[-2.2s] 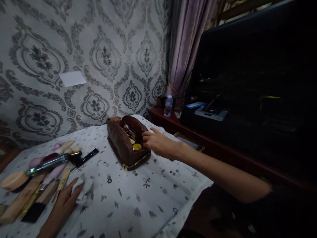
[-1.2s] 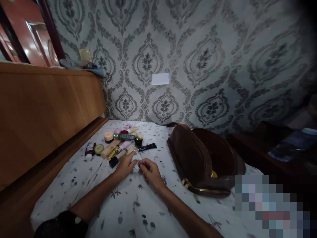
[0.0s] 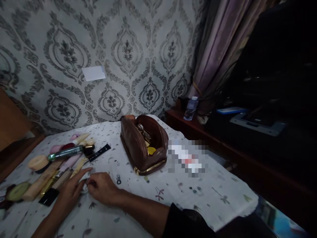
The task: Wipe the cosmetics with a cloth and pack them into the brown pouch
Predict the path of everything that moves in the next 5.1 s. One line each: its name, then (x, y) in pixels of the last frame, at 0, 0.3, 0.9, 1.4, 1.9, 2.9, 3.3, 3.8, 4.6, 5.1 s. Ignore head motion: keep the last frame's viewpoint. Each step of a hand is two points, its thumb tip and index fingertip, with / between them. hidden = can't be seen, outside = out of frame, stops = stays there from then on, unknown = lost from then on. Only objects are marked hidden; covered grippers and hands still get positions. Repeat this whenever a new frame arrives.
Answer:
white wiping cloth: (86, 184) (86, 182) (87, 181) (80, 174) (7, 181) (64, 175) hidden hidden (70, 188) (82, 182)
beige foundation bottle with black cap: (54, 190) (54, 190) (54, 190) (54, 190) (54, 190) (60, 186) (62, 184) (73, 192) (92, 192) (95, 191)
left hand: (84, 178)/(91, 169) (84, 178)/(92, 169) (83, 181)/(93, 169) (73, 182)/(83, 176) (7, 179)/(18, 175) (66, 173)/(70, 169) (63, 189)/(66, 175) (65, 200)/(71, 181) (71, 192)/(76, 174) (81, 183)/(90, 177)
right hand: (90, 187)/(83, 186) (91, 187)/(83, 187) (87, 184)/(90, 187) (84, 186)/(84, 189) (86, 186)/(84, 189) (90, 186)/(84, 189) (89, 187)/(84, 190) (90, 186)/(84, 189) (88, 205)/(94, 184) (92, 205)/(99, 193)

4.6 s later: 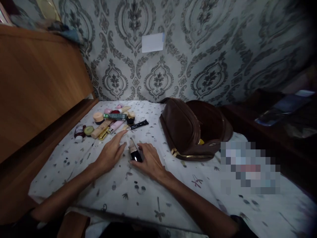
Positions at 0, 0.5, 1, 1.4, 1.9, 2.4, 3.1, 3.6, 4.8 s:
white wiping cloth: (124, 141) (128, 141) (127, 142) (127, 144) (130, 145) (124, 143) (124, 143) (130, 147) (128, 146)
beige foundation bottle with black cap: (134, 151) (135, 152) (139, 151) (138, 148) (137, 146) (136, 146) (137, 144) (139, 146) (143, 142)
left hand: (125, 144)/(128, 133) (128, 142)/(134, 140) (129, 145)/(135, 143) (124, 143)/(130, 139) (125, 147)/(133, 142) (122, 142)/(127, 140) (123, 143)/(127, 141) (129, 149)/(135, 141) (126, 147)/(133, 140)
right hand: (131, 158)/(136, 147) (133, 160)/(139, 154) (138, 155)/(139, 153) (140, 153)/(136, 145) (140, 151)/(136, 140) (140, 150)/(138, 142) (141, 145)/(140, 141) (138, 151)/(140, 136) (144, 142)/(147, 134)

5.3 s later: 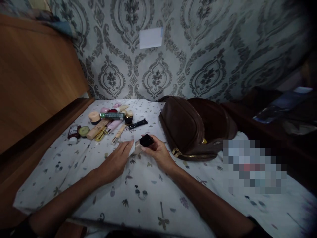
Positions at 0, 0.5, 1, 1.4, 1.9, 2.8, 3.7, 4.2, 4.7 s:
white wiping cloth: (132, 148) (127, 137) (128, 151) (134, 139) (132, 149) (126, 141) (118, 147) (121, 147) (127, 136)
beige foundation bottle with black cap: (143, 143) (139, 146) (139, 144) (136, 145) (140, 142) (135, 151) (129, 157) (129, 156) (136, 150)
left hand: (122, 156)/(135, 141) (122, 142)/(132, 129) (117, 157)/(132, 146) (125, 149)/(136, 133) (125, 155)/(136, 141) (115, 149)/(131, 138) (113, 150)/(124, 148) (113, 149)/(127, 143) (121, 143)/(131, 128)
right hand: (141, 148)/(142, 138) (140, 148)/(137, 142) (139, 149)/(138, 144) (135, 154)/(135, 146) (135, 153)/(136, 143) (132, 162)/(133, 148) (131, 166)/(128, 155) (132, 161)/(129, 151) (138, 152)/(134, 147)

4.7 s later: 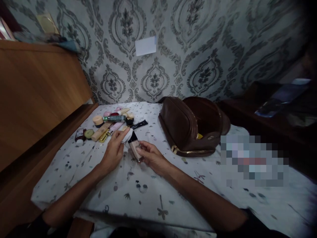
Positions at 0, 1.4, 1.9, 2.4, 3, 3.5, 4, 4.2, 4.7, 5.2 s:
white wiping cloth: (127, 136) (138, 155) (148, 161) (157, 163) (152, 169) stops
beige foundation bottle with black cap: (135, 147) (148, 139) (161, 143) (202, 110) (212, 117) (210, 124) (209, 123) hidden hidden hidden
left hand: (122, 142)/(130, 128) (142, 155)/(144, 145) (157, 159)/(157, 150) (163, 160)/(163, 153) (153, 166)/(155, 160) unknown
right hand: (136, 148)/(134, 145) (151, 134)/(145, 135) (155, 152)/(154, 132) (199, 118)/(199, 106) (213, 121)/(211, 111) (211, 126)/(205, 119) (212, 122)/(206, 117) (213, 121)/(207, 117) (212, 122)/(207, 117) (201, 133)/(193, 126)

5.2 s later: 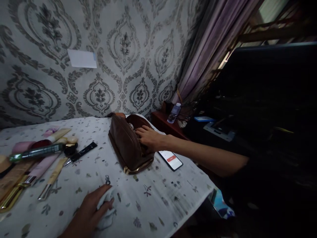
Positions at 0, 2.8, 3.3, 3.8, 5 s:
white wiping cloth: (106, 205) (46, 148) (51, 167) (57, 191) (65, 173)
long green bottle: (37, 153) hidden hidden (71, 172) hidden
left hand: (110, 200)/(113, 188) (48, 155)/(48, 150) unknown
right hand: (143, 148)/(137, 142) (65, 211)/(57, 210) (68, 208)/(62, 204) (73, 198)/(68, 190) (74, 199)/(69, 202)

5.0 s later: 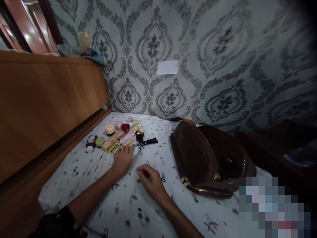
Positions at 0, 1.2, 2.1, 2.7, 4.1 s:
white wiping cloth: (135, 151) hidden (122, 165) (130, 165) (132, 171)
dark red bottle with white cap: (91, 141) (89, 145) (132, 177) (135, 173) (137, 174)
left hand: (129, 153)/(133, 146) (96, 138)/(92, 138) (129, 161)/(129, 164) (130, 168)/(133, 160) (126, 173)/(134, 166)
right hand: (140, 172)/(136, 172) (138, 173)/(135, 173) (128, 188)/(132, 168) (134, 176)/(136, 170) (135, 176)/(135, 170)

